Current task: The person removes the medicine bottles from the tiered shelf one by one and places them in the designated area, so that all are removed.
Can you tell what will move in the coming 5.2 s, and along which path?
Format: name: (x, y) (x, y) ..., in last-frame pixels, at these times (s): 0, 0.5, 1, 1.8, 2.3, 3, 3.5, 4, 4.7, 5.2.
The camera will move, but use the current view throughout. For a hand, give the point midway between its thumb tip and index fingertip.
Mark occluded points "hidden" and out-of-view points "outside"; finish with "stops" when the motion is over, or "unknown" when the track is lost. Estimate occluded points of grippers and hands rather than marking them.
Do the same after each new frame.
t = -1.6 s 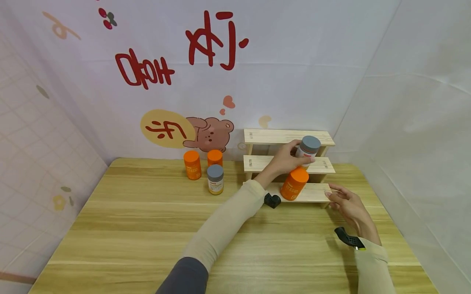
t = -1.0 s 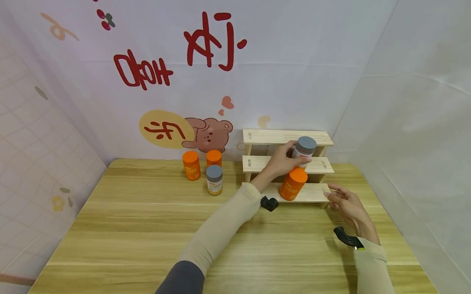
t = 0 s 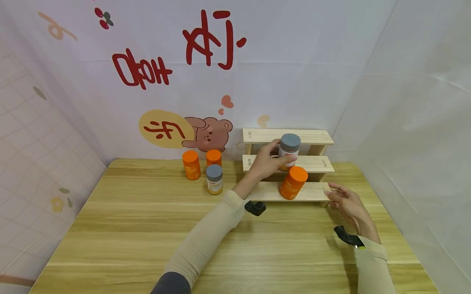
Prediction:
white medicine bottle with gray cap: (288, 150) (279, 152) (270, 154) (251, 157) (233, 159) (203, 160) (187, 162) (182, 171) (186, 180) (186, 180)
left hand: (293, 148) (283, 148) (274, 151) (254, 155) (235, 156) (204, 157) (186, 159) (183, 169) (187, 177) (187, 178)

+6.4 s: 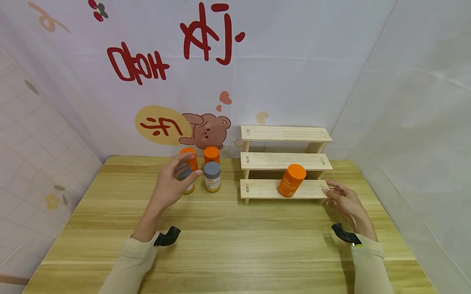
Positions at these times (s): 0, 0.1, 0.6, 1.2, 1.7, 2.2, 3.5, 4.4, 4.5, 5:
orange medicine bottle: (292, 180) (292, 180) (292, 180) (292, 180) (292, 180) (292, 180) (291, 181) (280, 185) (278, 186) (265, 188)
left hand: (196, 164) (201, 165) (223, 169) (248, 172) (267, 175) (287, 179) (296, 180) (285, 184) (283, 185) (270, 189)

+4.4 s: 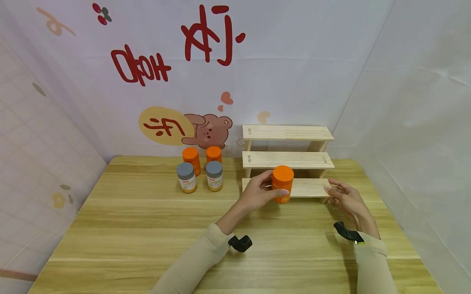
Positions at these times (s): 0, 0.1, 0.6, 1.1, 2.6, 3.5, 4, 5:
orange medicine bottle: (282, 184) (280, 185) (266, 187) (251, 189) (206, 191) (188, 198) (185, 198) (184, 198)
left hand: (287, 183) (284, 183) (271, 187) (255, 189) (205, 188) (189, 194) (185, 197) (184, 197)

